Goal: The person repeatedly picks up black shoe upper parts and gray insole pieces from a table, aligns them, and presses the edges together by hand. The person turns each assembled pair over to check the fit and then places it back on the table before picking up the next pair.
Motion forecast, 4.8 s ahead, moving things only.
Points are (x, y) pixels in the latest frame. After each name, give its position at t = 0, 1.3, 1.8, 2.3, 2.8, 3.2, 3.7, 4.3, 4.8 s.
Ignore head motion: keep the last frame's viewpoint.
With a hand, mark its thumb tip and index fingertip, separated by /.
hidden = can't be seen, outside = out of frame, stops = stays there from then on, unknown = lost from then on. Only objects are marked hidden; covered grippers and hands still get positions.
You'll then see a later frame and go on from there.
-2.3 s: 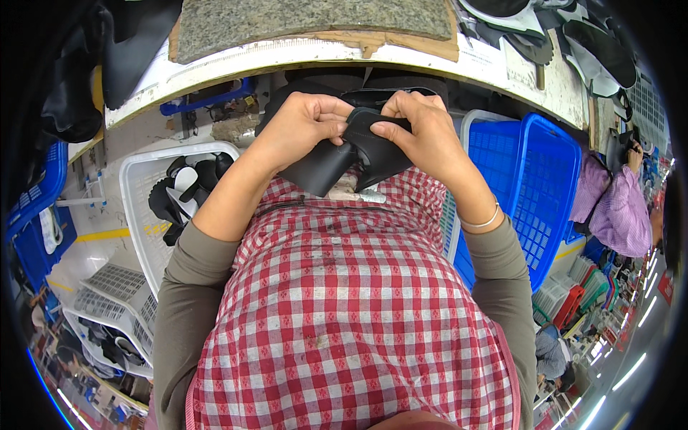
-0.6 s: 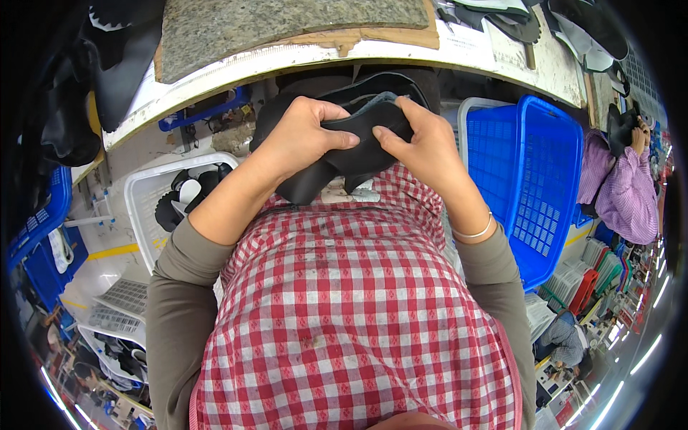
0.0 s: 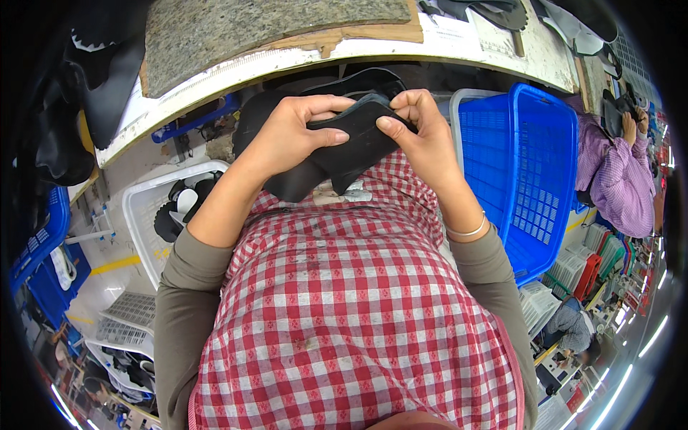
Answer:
black leather shoe upper: (333, 145) (330, 159) (320, 153) (329, 172) (195, 116) hidden hidden hidden hidden
black shoe upper with gray-white lining: outside outside outside outside outside outside outside (282, 22) (242, 35)
left hand: (346, 139)/(358, 109) (325, 146)/(323, 141) (375, 103)/(376, 110) (380, 130)/(379, 125) (143, 138)/(132, 131) unknown
right hand: (376, 120)/(393, 104) (374, 131)/(389, 114) (364, 137)/(382, 118) (371, 132)/(381, 115) (437, 95)/(434, 70) (387, 53)/(384, 44) outside (334, 45)/outside (356, 94)/(355, 50)

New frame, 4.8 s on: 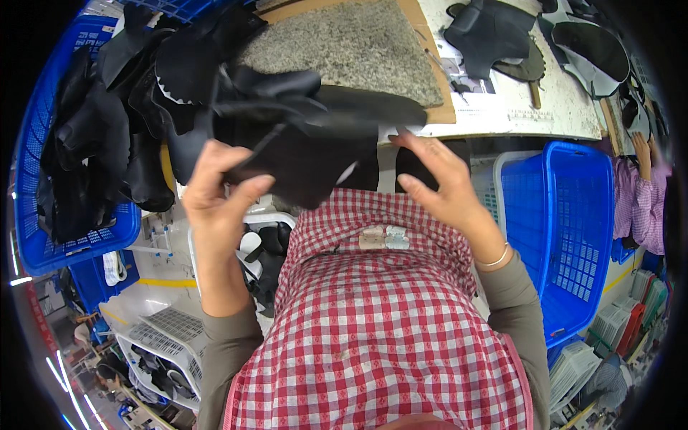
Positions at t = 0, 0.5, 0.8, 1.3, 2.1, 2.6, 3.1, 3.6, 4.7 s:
black shoe upper with gray-white lining: (310, 127) (333, 113) (347, 93) (336, 94) (314, 101) (331, 88) (320, 53) (326, 66) (290, 85)
left hand: (282, 179)/(267, 157) (303, 157)/(305, 132) (332, 168)/(326, 156) (311, 161)/(312, 138) (291, 179)/(294, 168) (306, 183)/(305, 163) (336, 140)/(293, 69) (274, 105)/(255, 103) (237, 126)/(248, 108)
right hand: (398, 177)/(395, 143) (412, 123)/(413, 106) (386, 50)/(389, 44) (373, 121)/(375, 105) (372, 159)/(369, 145) (332, 151)/(334, 137) (300, 75)/(304, 64) (282, 83)/(276, 70) (370, 100)/(344, 80)

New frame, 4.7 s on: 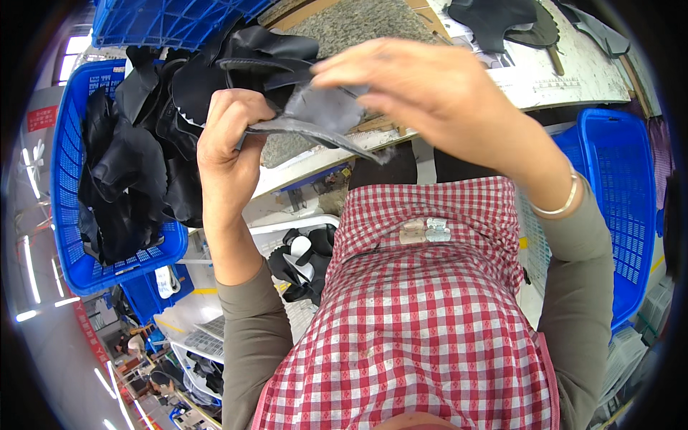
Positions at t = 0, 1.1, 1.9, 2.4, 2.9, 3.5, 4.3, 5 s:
black shoe upper with gray-white lining: (301, 95) (329, 100) (325, 98) (322, 94) (323, 91) (322, 115) (342, 124) (338, 118)
left hand: (259, 142)/(264, 124) (278, 164)/(291, 146) (290, 162)/(298, 135) (290, 154)/(292, 126) (294, 149)/(290, 131) (307, 174)/(307, 153) (320, 194)/(326, 172) (314, 178)/(314, 167)
right hand: (376, 96)/(343, 82) (368, 120)/(340, 87) (362, 92)/(341, 88) (355, 135)/(346, 95) (348, 100)/(351, 90) (361, 141)/(353, 133) (381, 155)/(375, 147) (382, 167)/(378, 151)

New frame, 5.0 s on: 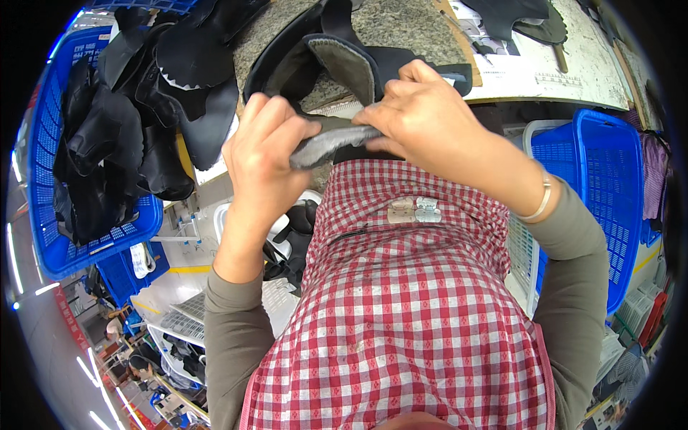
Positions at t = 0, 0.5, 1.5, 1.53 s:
black shoe upper with gray-white lining: (335, 81) (339, 47) (362, 56) (359, 58)
left hand: (303, 145)/(305, 131) (432, 187)/(444, 164) (374, 147)/(385, 130) (378, 148)/(388, 128)
right hand: (378, 138)/(376, 120) (400, 7)/(391, 9) (424, 71)/(407, 73) (426, 68)/(409, 71)

